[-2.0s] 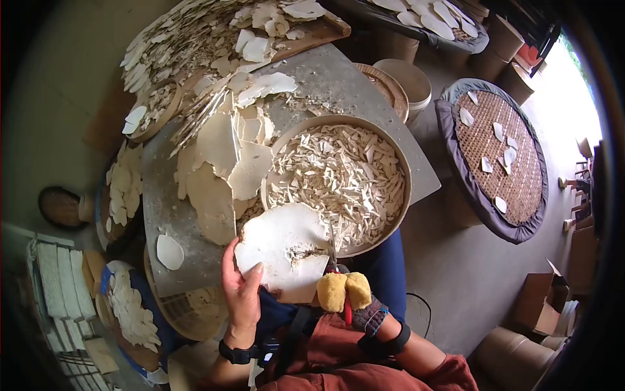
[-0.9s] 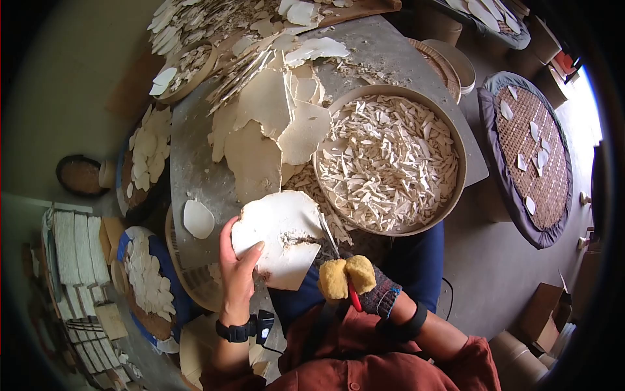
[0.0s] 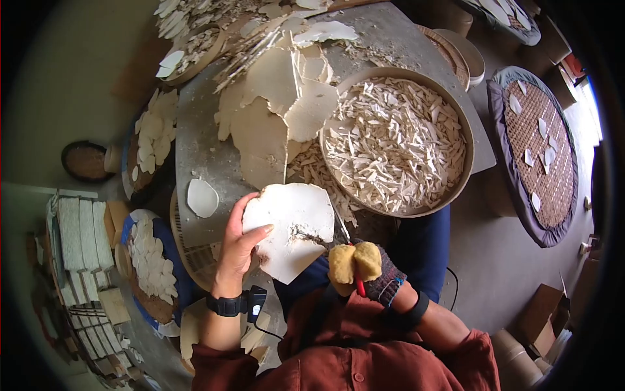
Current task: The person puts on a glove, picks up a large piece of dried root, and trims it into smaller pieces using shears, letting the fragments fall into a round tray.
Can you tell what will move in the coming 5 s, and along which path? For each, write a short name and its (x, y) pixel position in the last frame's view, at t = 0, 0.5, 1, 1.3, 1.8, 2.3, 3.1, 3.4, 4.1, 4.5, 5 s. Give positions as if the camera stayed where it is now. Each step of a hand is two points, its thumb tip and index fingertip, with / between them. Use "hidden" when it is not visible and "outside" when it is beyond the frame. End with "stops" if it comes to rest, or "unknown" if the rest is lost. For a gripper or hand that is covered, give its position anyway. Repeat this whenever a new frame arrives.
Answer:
red shears with yellow padded handles: (350, 245) (359, 232) (350, 232) (347, 236) (350, 236) (357, 229) (361, 231) (356, 234) (360, 237) (366, 238) (355, 240)
white dried root slice: (288, 230) (297, 225) (285, 190) (282, 188) (286, 185) (298, 191) (303, 187) (299, 180) (324, 165) (315, 178) (313, 189)
left hand: (270, 229)/(259, 195) (275, 233)/(262, 187) (297, 217)/(292, 205) (308, 208)/(305, 199) (312, 212)/(311, 201) (322, 220)/(311, 200) (307, 224)/(295, 197) (306, 215)/(270, 193) (311, 193)/(280, 166) (321, 186)/(295, 157) (317, 199)/(296, 166)
right hand: (342, 260)/(330, 258) (357, 249)/(346, 243) (337, 263)/(333, 245) (334, 278)/(334, 256) (336, 270)/(331, 250) (349, 243)/(335, 239) (353, 250)/(341, 243) (349, 255)/(338, 248) (351, 269)/(339, 256) (353, 271)/(347, 255) (345, 269)/(335, 258)

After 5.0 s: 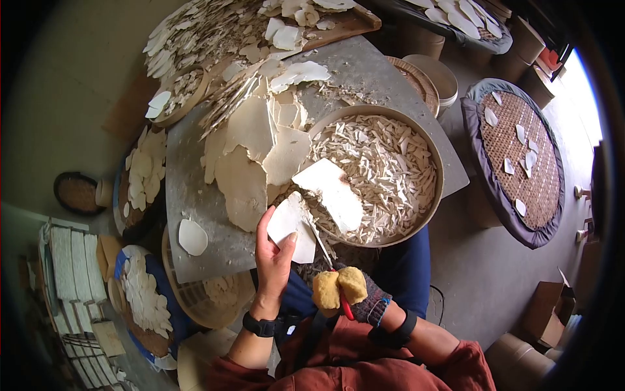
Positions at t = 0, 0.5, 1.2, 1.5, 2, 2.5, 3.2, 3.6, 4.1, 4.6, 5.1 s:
red shears with yellow padded handles: (333, 271) (318, 273) (321, 263) (331, 266) (349, 280) (359, 326) (336, 327) (329, 331) (340, 279) (328, 278) (333, 269)
white dried root slice: (292, 228) (293, 241) (298, 257) (280, 241) (267, 235) (405, 194) (529, 143) stops
long angular white root piece: (330, 192) (330, 192) (330, 192) (330, 192) (330, 192) (330, 192) (338, 201) (343, 205) (307, 201) (313, 223) (309, 228)
left hand: (294, 237)/(275, 209) (283, 251)/(273, 223) (293, 261)/(288, 226) (275, 244)/(272, 225) (298, 244)/(298, 222) (408, 194)/(413, 170) (323, 186)/(316, 166) (328, 197)/(312, 184) (288, 233)/(270, 207) (293, 242)/(275, 216) (304, 237)/(291, 210)
right hand: (325, 298)/(316, 288) (318, 289)/(306, 283) (322, 279)/(308, 273) (328, 290)/(315, 278) (345, 302)/(345, 286) (364, 352)/(360, 330) (348, 351)/(340, 331) (344, 350)/(337, 330) (337, 300)/(327, 291) (323, 302)/(313, 292) (324, 293)/(314, 279)

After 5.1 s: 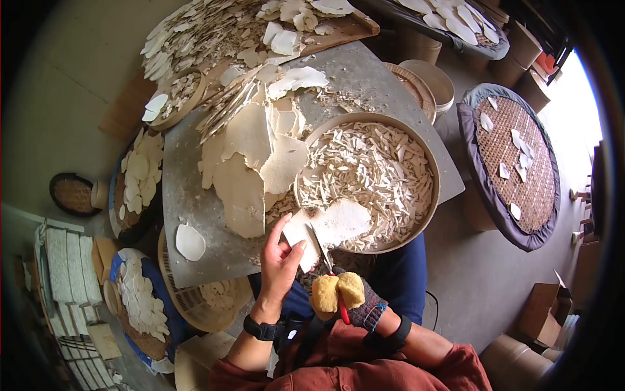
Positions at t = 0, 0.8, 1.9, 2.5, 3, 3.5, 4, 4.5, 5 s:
red shears with yellow padded handles: (331, 275) (338, 266) (326, 276) (320, 287) (320, 298) (317, 336) (354, 277) (328, 276) (332, 274)
long angular white root piece: (308, 235) (311, 253) (288, 257) (279, 255) (250, 272) hidden hidden hidden hidden
small rounded white root piece: (345, 221) (356, 226) (356, 226) (356, 226) (356, 226) (360, 224) (287, 215) (290, 237) (297, 240)
left hand: (303, 244)/(290, 217) (312, 257)/(300, 227) (280, 260)/(271, 245) (272, 254)/(271, 245) (243, 268)/(242, 259) (349, 230)/(347, 206) (291, 228)/(288, 214) (296, 250)/(269, 226) (301, 254)/(280, 225)
right hand: (323, 299)/(313, 284) (331, 295)/(322, 281) (325, 298)/(313, 291) (318, 313)/(307, 304) (324, 325)/(319, 306) (329, 353)/(325, 333) (350, 294)/(341, 286) (322, 298)/(313, 286) (327, 295)/(314, 282)

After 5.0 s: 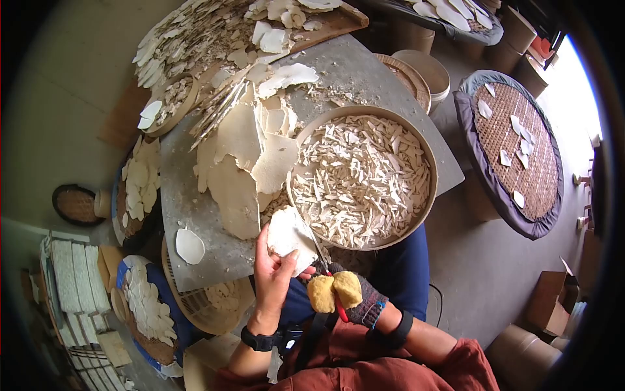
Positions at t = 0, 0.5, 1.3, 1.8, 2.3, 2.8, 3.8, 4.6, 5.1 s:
red shears with yellow padded handles: (328, 273) (335, 263) (332, 272) (329, 274) (331, 276) (333, 270) (326, 272) (321, 277) (320, 306)
small rounded white root piece: (291, 239) (305, 254) (285, 241) (282, 238) (286, 239) (295, 243) (294, 249) (276, 258) (177, 291)
left hand: (294, 254)/(272, 225) (304, 265)/(291, 227) (282, 248)/(262, 229) (276, 243)/(254, 224) (279, 244)/(261, 221) (289, 245)/(273, 222) (291, 257)/(280, 229) (270, 261)/(258, 239) (168, 284)/(158, 274)
right hand: (323, 294)/(310, 282) (328, 287)/(319, 275) (324, 302)/(319, 287) (324, 300)/(316, 291) (324, 305)/(319, 292) (330, 295)/(318, 286) (321, 300)/(313, 287) (318, 304)/(308, 296) (326, 329)/(317, 316)

